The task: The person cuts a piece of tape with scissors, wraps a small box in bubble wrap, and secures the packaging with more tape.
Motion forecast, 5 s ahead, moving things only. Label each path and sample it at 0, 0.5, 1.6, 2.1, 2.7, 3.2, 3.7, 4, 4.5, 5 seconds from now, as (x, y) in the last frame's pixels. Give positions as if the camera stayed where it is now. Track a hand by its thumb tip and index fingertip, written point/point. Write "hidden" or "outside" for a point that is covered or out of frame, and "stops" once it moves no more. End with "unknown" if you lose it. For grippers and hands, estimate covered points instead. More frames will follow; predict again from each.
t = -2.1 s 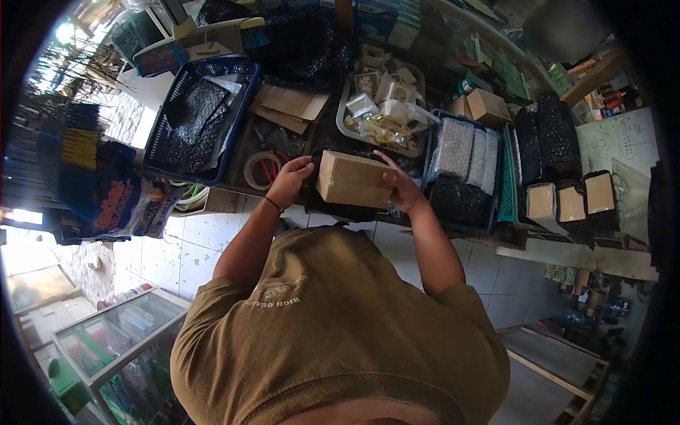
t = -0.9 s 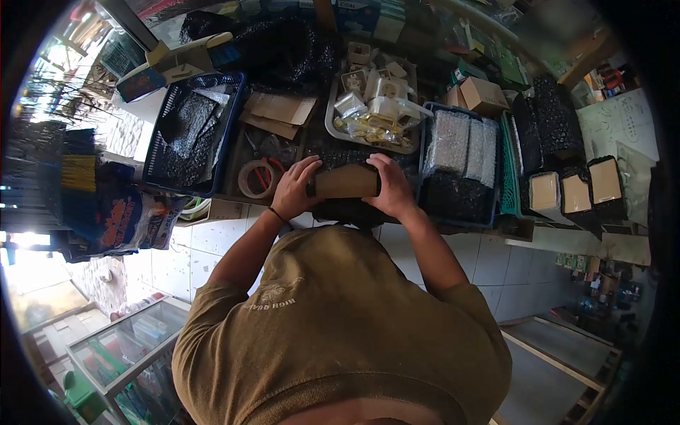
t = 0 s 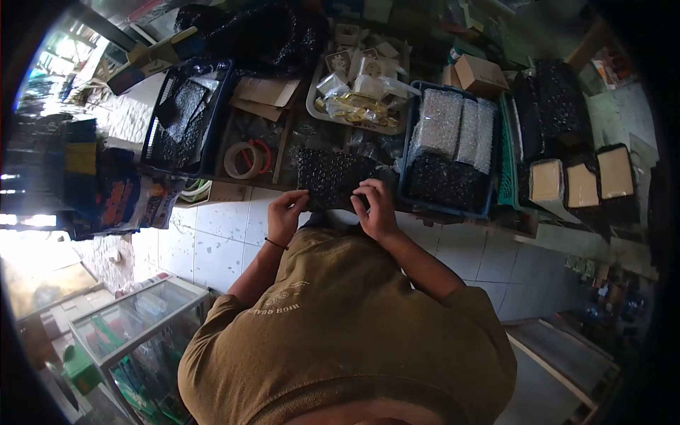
black bubble wrap sheet: (335, 177) (331, 175) (331, 178) (331, 181) (329, 173) (326, 173) (331, 168) (328, 163) (330, 166) (328, 172)
left hand: (303, 196)/(304, 192) (306, 191)/(292, 170) (305, 186)/(305, 185) (301, 195)/(299, 174) (297, 197)/(291, 154) (295, 194)/(295, 154) (301, 187)/(294, 153) (301, 179)/(289, 159) (301, 179)/(301, 178) (299, 177)/(304, 181)
right hand: (354, 199)/(359, 191) (353, 187)/(382, 173) (346, 196)/(366, 178) (346, 205)/(356, 182) (344, 201)/(360, 168) (339, 200)/(358, 167) (342, 197)/(372, 168) (339, 194)/(365, 165) (338, 193)/(354, 181) (347, 191)/(343, 190)

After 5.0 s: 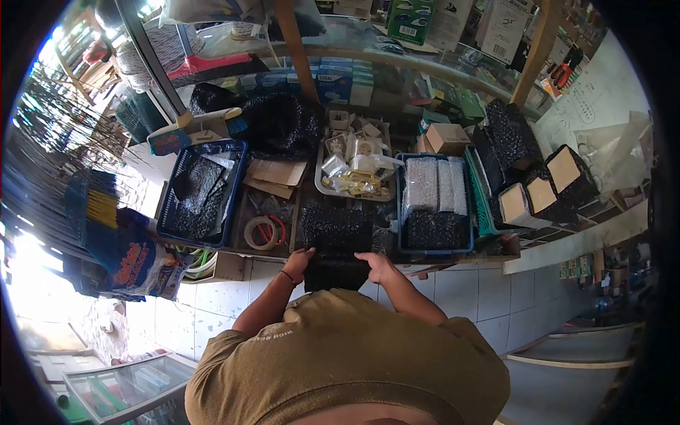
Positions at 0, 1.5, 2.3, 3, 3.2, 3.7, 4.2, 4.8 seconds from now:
left hand: (313, 245)/(316, 249) (308, 240)/(305, 242) (315, 235)/(314, 247) (316, 237)/(311, 242) (315, 237)/(310, 240) (313, 235)/(304, 236) (313, 243)/(308, 243) (299, 236)/(313, 251)
right hand: (355, 252)/(351, 253) (359, 255)/(350, 259) (360, 255)/(353, 258) (364, 239)/(346, 248) (365, 241)/(350, 250) (354, 237)/(350, 247) (355, 238)/(351, 241) (352, 256)/(351, 255)

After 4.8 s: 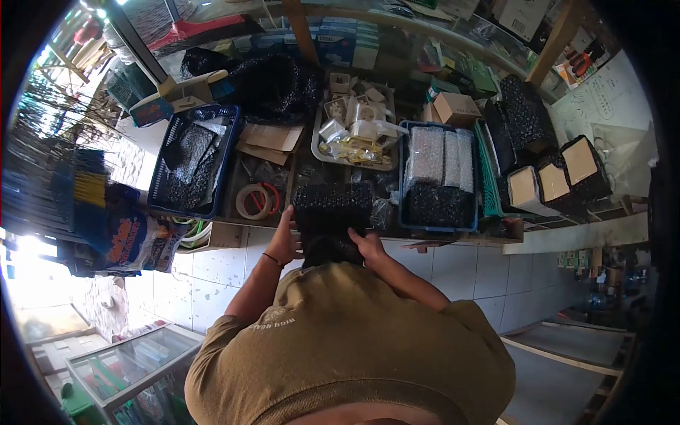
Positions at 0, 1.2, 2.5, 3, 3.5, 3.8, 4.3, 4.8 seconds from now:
black bubble wrap sheet: (331, 210) (336, 221) (342, 222) (343, 226) (342, 224) (339, 203) (331, 212) (331, 217)
left hand: (292, 206)/(308, 222) (307, 218)/(304, 220) (320, 221)/(311, 224) (324, 224)/(313, 226) (322, 223)/(314, 225) (318, 214)/(307, 209) (313, 232)/(308, 217) (299, 229)/(285, 209)
right hand: (349, 228)/(348, 227) (365, 236)/(359, 239) (369, 236)/(366, 238) (370, 242)/(364, 241) (370, 217)/(352, 228) (366, 208)/(360, 214) (357, 226)/(352, 231) (362, 239)/(354, 240)

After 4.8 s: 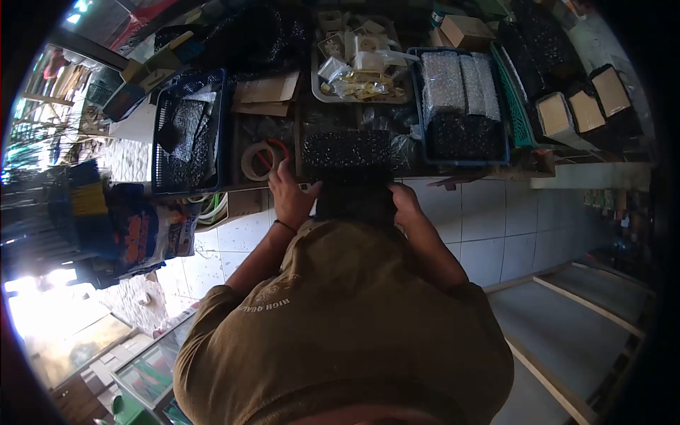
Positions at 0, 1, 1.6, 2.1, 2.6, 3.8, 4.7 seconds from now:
black bubble wrap sheet: (348, 163) (352, 162) (349, 152) (349, 155) (349, 153) (308, 133) (262, 137)
left hand: (315, 182)/(295, 163) (347, 173)/(349, 130) (346, 174)/(342, 140) (343, 163)/(345, 130) (334, 175)/(345, 128) (295, 148)/(299, 110) (277, 159)/(269, 159)
right hand: (386, 182)/(378, 184) (376, 189)/(368, 185) (384, 159)/(370, 161) (387, 161)/(377, 159) (365, 159)/(373, 124) (356, 156)/(345, 117) (290, 139)/(287, 126)

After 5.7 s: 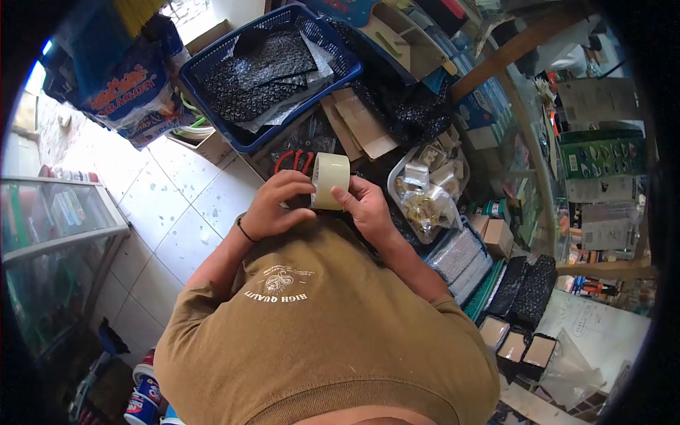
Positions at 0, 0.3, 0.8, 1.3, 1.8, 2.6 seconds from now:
roll of clear packing tape: (330, 181) (325, 193) (323, 197) (313, 206) (323, 216) (321, 221)
left hand: (312, 212)/(316, 193) (314, 189)/(314, 172) (308, 181)/(304, 177) (297, 169)/(293, 168) (314, 181)/(313, 177) (319, 196)/(315, 190)
right hand: (336, 186)/(329, 190) (322, 207)/(324, 204) (320, 213)/(323, 209) (315, 228)/(319, 221) (328, 180)/(329, 181) (328, 185)/(336, 176)

